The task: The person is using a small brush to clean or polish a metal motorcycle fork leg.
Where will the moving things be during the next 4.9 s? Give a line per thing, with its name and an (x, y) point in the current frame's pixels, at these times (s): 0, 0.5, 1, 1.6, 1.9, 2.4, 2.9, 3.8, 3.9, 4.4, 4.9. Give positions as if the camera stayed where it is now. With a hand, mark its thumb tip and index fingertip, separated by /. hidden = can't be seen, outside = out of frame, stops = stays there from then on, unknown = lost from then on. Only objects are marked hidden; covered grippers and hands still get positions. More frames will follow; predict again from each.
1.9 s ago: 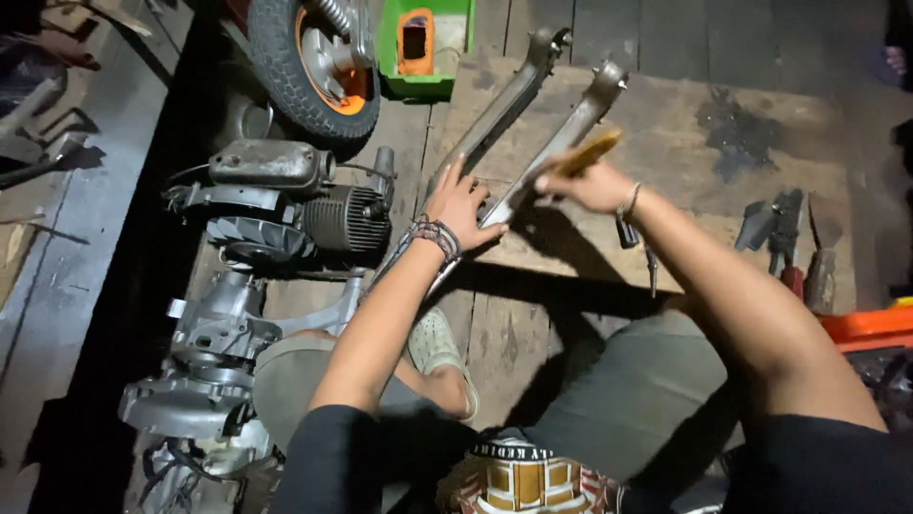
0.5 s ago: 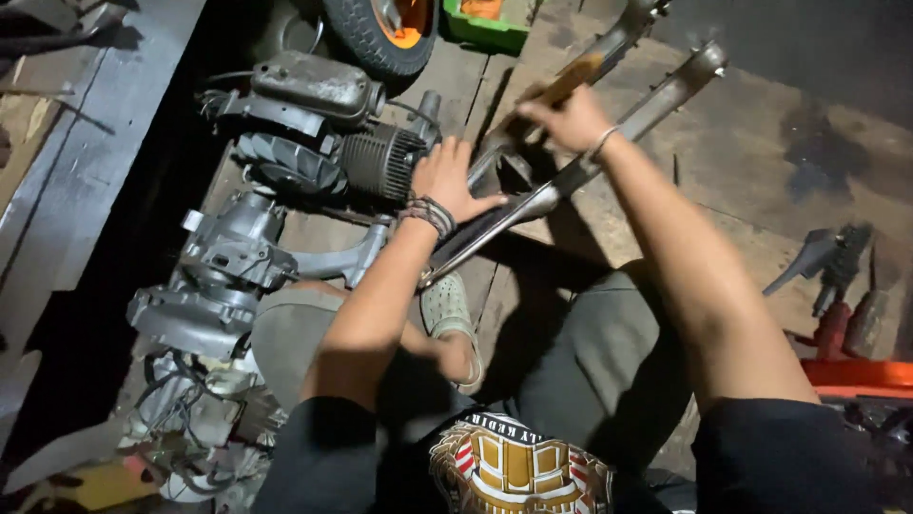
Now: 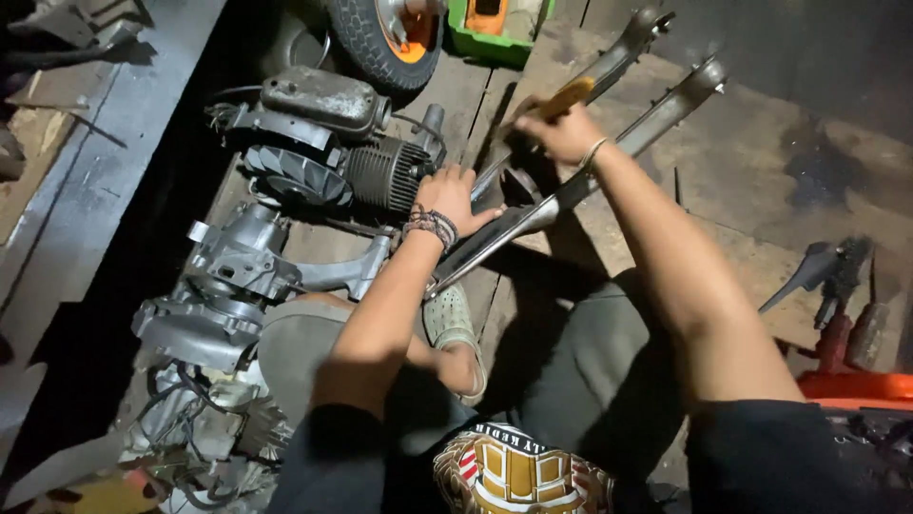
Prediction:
small yellow-handled brush: (549, 106) (584, 92) (599, 55) (587, 89) (524, 141) (693, 118) (675, 145) (703, 117) (673, 128) (709, 134) (690, 129)
two-legged metal motorcycle fork: (542, 211) (550, 206) (540, 207) (543, 207) (552, 203) (543, 209) (554, 200) stops
left hand: (499, 213)/(467, 184) (496, 207)/(466, 170) (490, 208)/(466, 176) (495, 210)/(470, 181) (501, 211)/(474, 179) (502, 189)/(467, 161) (538, 199)/(530, 130) (552, 192)/(541, 132) (553, 189)/(542, 133) (554, 186)/(540, 145) (553, 190)/(538, 141)
right hand: (526, 122)/(523, 108) (579, 94)/(570, 79) (588, 55)/(588, 47) (572, 105)/(574, 87) (506, 151)/(503, 139) (642, 127)/(651, 117) (620, 150)/(632, 136) (673, 105)/(673, 107) (662, 118)/(662, 112) (672, 130)/(678, 121) (655, 134)/(661, 121)

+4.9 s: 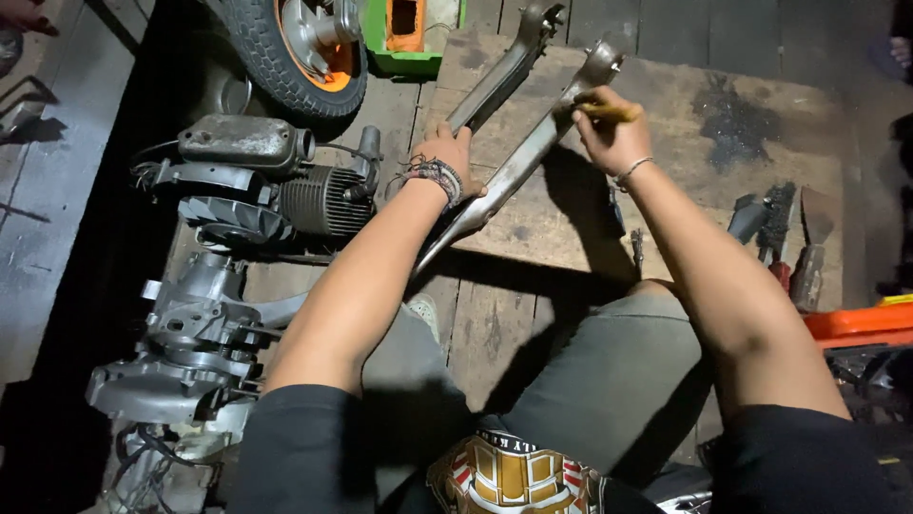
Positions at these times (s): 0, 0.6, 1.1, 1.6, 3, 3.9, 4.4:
small yellow-handled brush: (599, 110) (557, 150) (586, 129) (585, 118) (595, 84) (567, 131) (579, 128)
right hand: (568, 120)/(571, 107) (525, 166)/(524, 152) (548, 143)/(549, 133) (549, 127)/(550, 115) (576, 88)/(573, 81) (532, 144)/(535, 132) (538, 149)/(538, 141)

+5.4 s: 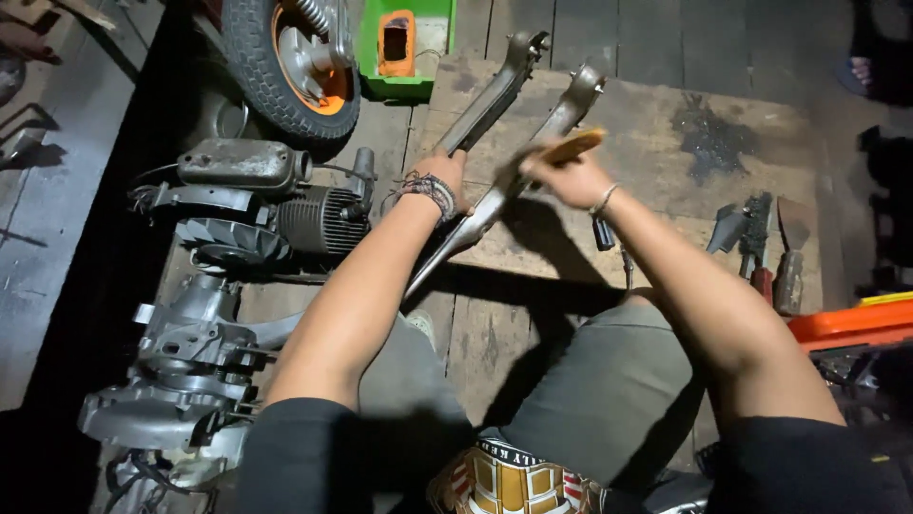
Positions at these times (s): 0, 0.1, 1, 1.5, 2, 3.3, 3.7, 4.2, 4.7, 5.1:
small yellow-handled brush: (559, 151) (554, 157) (563, 144) (556, 162) (592, 132) (598, 110) (570, 131) (589, 110) (569, 115) (588, 93)
right hand: (518, 164)/(521, 153) (513, 173)/(519, 162) (537, 155)/(533, 142) (529, 168)/(528, 152) (571, 154)/(568, 133) (563, 120)/(558, 107) (553, 133)/(549, 115) (554, 114)/(554, 98) (545, 124)/(543, 112) (560, 97)/(557, 89)

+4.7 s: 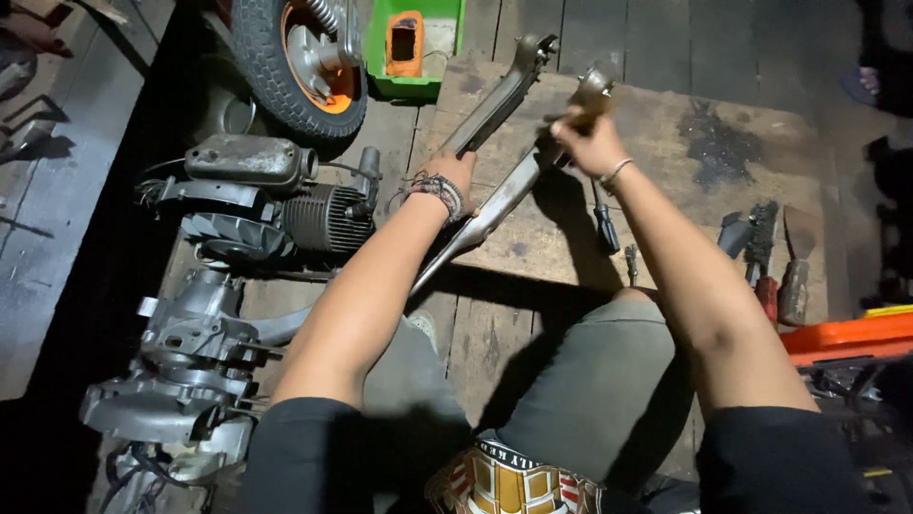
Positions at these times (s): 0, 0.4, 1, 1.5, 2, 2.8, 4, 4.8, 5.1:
small yellow-handled brush: (578, 119) (597, 97) (604, 103) (569, 135) (570, 142) (558, 144) (518, 179) (535, 184) (542, 170)
left hand: (478, 213)/(469, 162) (477, 213)/(467, 161) (476, 214)/(465, 162) (471, 207)/(463, 159) (472, 205)/(466, 159) (474, 206)/(468, 164) (472, 213)/(450, 177) stops
right hand: (554, 127)/(552, 116) (569, 101)/(566, 93) (593, 97)/(585, 89) (567, 129)/(562, 111) (571, 133)/(565, 121) (548, 174)/(545, 163) (504, 184)/(507, 186) (520, 183)/(519, 181) (525, 174)/(520, 164)

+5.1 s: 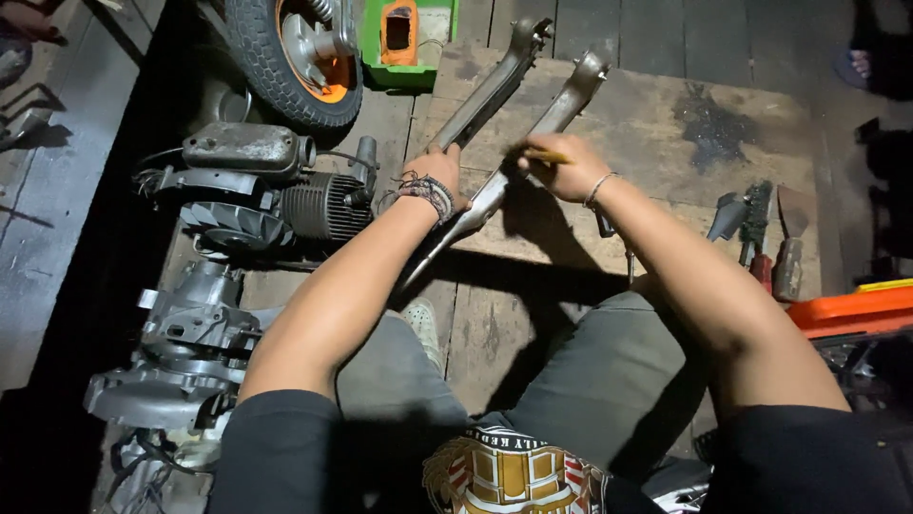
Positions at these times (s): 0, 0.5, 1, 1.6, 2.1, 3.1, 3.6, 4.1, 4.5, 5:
small yellow-handled brush: (539, 154) (530, 149) (524, 170) (543, 144) (550, 141) (581, 96) (570, 127) (560, 123) (586, 110) (529, 81)
left hand: (466, 204)/(450, 163) (466, 200)/(450, 160) (467, 201)/(451, 163) (465, 200)/(450, 159) (465, 203)/(449, 162) (498, 183)/(478, 119) (492, 175)/(474, 122) (481, 159)/(465, 131) (472, 157)/(452, 144) (402, 168)/(375, 154)
right hand: (523, 158)/(517, 149) (522, 173)/(534, 166) (516, 185)/(522, 170) (507, 161)/(509, 156) (517, 164)/(520, 157) (561, 96)/(558, 89) (562, 112)/(569, 112) (551, 128)/(552, 121) (565, 116)/(562, 114) (498, 95)/(511, 92)

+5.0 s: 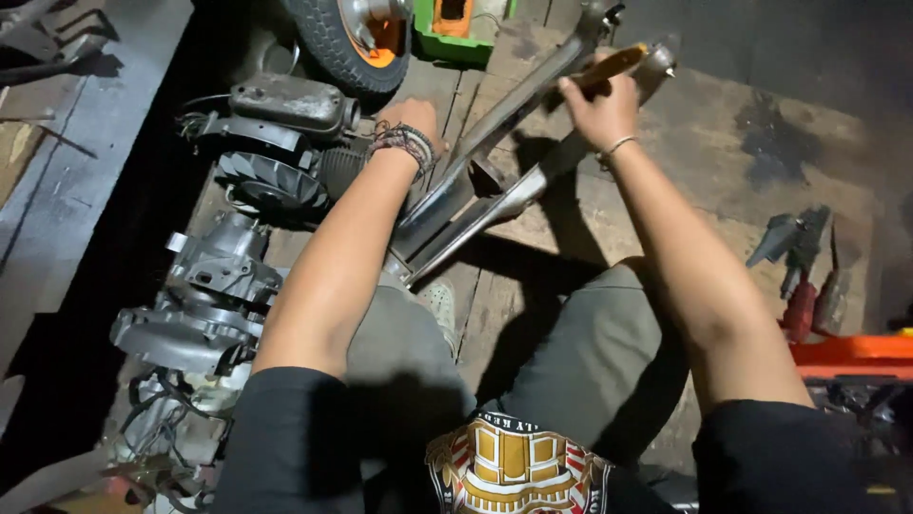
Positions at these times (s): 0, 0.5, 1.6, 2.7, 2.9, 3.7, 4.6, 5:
small yellow-handled brush: (599, 71) (562, 75) (727, 122) (728, 119) (737, 119) (749, 121) (735, 120) (651, 161)
two-legged metal motorcycle fork: (516, 197) (516, 197) (520, 184) (539, 190) (545, 192) (565, 144) (621, 107) (619, 101)
left hand: (450, 146)/(424, 128) (444, 151)/(421, 128) (505, 106)/(466, 115) (524, 148)/(491, 125) (538, 152)/(505, 124) (564, 179)/(541, 116) (627, 131)/(640, 64) (616, 114)/(627, 69)
right hand: (564, 82)/(578, 81) (527, 83)/(530, 78) (688, 117)/(697, 118) (696, 120)/(704, 118) (702, 116)/(708, 112) (716, 117)/(719, 115) (717, 113)/(724, 87) (655, 151)/(653, 131)

